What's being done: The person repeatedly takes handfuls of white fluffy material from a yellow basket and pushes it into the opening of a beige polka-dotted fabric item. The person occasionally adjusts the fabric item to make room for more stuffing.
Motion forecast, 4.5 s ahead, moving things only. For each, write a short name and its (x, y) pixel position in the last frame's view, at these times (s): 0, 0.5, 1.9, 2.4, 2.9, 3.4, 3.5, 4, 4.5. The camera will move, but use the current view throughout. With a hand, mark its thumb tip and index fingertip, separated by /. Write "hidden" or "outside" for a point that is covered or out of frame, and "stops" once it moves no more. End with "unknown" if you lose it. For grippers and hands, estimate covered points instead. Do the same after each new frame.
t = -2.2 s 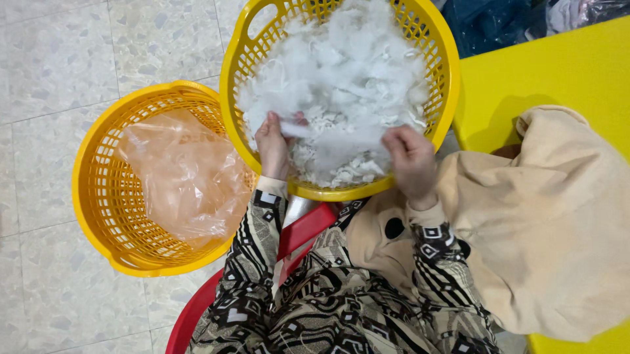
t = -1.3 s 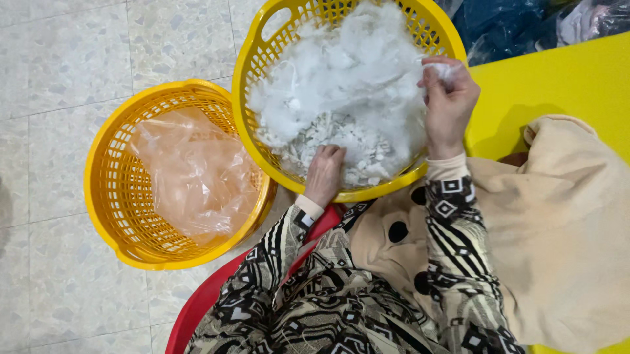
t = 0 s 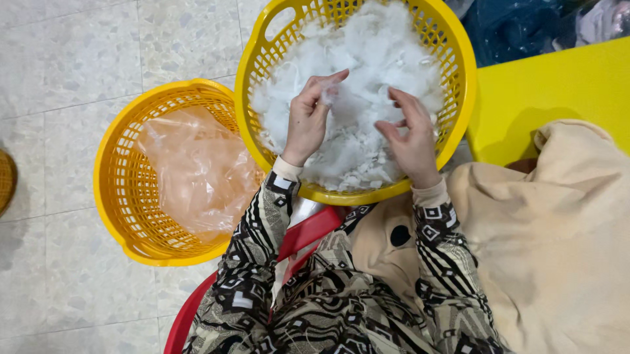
white fluffy stuffing: (346, 96) (351, 94) (361, 93) (351, 97) (344, 94) (357, 88) (355, 90) (359, 91) (352, 90)
left hand: (335, 93)/(346, 77) (345, 132)/(352, 123) (294, 38)/outside (303, 103)/(296, 68) (293, 113)/(294, 96) (362, 133)/(349, 108) (361, 138)/(358, 129) (352, 157)/(348, 158) (355, 123)/(348, 107)
right hand: (378, 129)/(391, 91) (375, 128)/(374, 116) (413, 164)/(415, 156) (408, 87)/(401, 64) (370, 118)/(372, 98) (371, 123)/(373, 115) (385, 121)/(388, 114) (444, 108)/(454, 102) (394, 115)/(393, 97)

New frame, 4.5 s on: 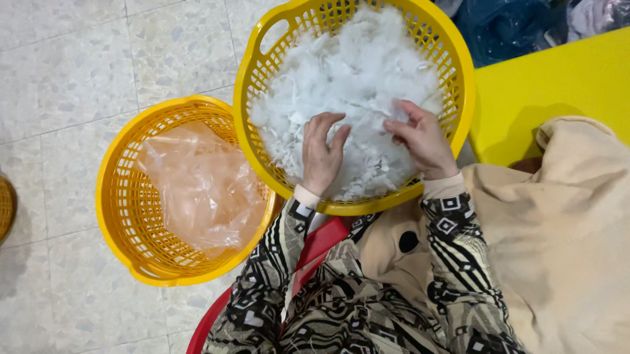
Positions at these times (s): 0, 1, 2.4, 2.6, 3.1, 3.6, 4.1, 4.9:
white fluffy stuffing: (345, 100) (349, 108) (345, 122) (343, 115) (339, 116) (329, 123) (329, 120) (325, 115)
left hand: (350, 133)/(343, 117) (299, 105)/(292, 83) (353, 106)/(344, 84) (344, 105)/(343, 87) (320, 171)/(322, 157) (312, 161)/(305, 143) (303, 137)/(313, 142) (321, 145)/(321, 141)
right hand: (388, 122)/(387, 105) (393, 155)/(392, 132) (372, 108)/(375, 77) (374, 105)/(380, 71) (374, 118)/(388, 78) (371, 165)/(377, 134) (347, 149)/(359, 121) (373, 114)/(371, 111)

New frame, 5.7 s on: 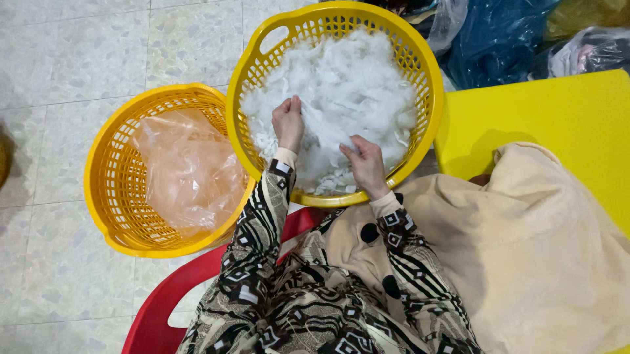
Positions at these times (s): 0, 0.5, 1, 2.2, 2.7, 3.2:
left hand: (294, 98)/(299, 106) (248, 81)/(257, 87) (312, 125)/(314, 112) (292, 127)/(294, 125) (252, 100)/(259, 107) (267, 110)/(277, 124)
right hand: (340, 147)/(343, 148) (374, 147)/(382, 128) (344, 118)/(345, 101) (340, 113)/(342, 104) (334, 145)/(336, 145) (351, 119)/(358, 93)

